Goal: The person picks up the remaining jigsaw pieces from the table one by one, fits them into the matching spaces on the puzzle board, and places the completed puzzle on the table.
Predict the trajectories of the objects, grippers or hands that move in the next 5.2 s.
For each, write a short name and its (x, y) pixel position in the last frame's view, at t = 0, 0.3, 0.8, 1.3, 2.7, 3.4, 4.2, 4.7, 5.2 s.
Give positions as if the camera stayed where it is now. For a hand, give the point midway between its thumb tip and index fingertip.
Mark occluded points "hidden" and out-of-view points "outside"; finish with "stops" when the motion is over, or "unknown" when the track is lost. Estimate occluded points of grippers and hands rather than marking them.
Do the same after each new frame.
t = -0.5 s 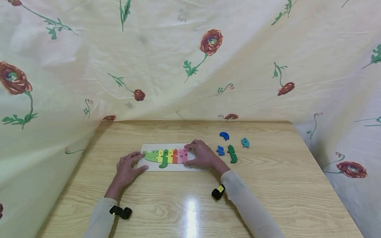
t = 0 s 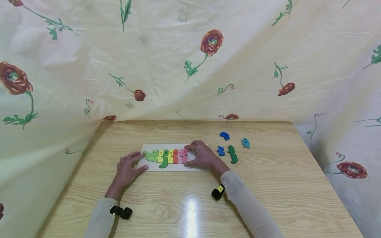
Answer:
right hand: (190, 156) (190, 156) (190, 157) (190, 157) (220, 151) (240, 151) (242, 159) stops

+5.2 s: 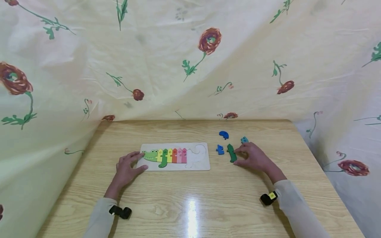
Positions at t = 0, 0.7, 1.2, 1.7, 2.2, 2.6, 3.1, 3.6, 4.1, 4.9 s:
dark green leg puzzle piece: (232, 153) (232, 151) (234, 152) (232, 149) (223, 144) (213, 145) (202, 149) (195, 151) (191, 153) (189, 157)
right hand: (240, 159) (240, 158) (241, 158) (240, 155) (231, 151) (221, 152) (210, 155) (203, 157) (198, 159) (196, 163)

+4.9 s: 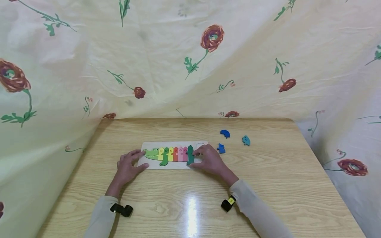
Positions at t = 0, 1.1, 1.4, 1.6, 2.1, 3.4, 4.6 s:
right hand: (197, 161) (197, 162) (196, 162) (197, 162) (197, 162) (210, 155) (249, 146)

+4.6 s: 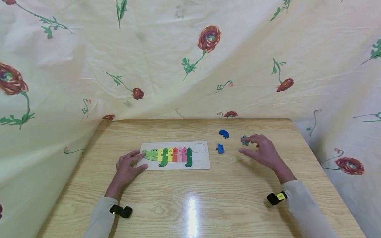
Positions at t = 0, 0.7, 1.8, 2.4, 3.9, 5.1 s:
blue squarish puzzle piece: (220, 149) (220, 149) (220, 148) (220, 148) (217, 146) (201, 150)
right hand: (247, 146) (238, 145) (227, 149) (227, 150) (224, 149) (208, 153)

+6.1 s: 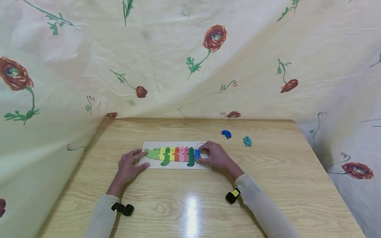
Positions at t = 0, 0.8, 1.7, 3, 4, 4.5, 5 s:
right hand: (203, 156) (203, 157) (204, 156) (241, 139) (256, 137) (255, 140) (254, 141)

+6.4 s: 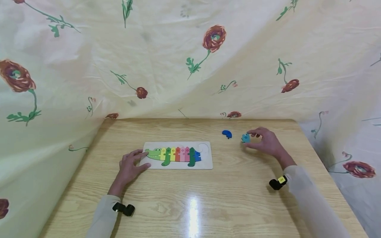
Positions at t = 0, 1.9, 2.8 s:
turquoise puzzle piece: (246, 138) (215, 148) (207, 150)
right hand: (252, 139) (221, 149) (213, 151)

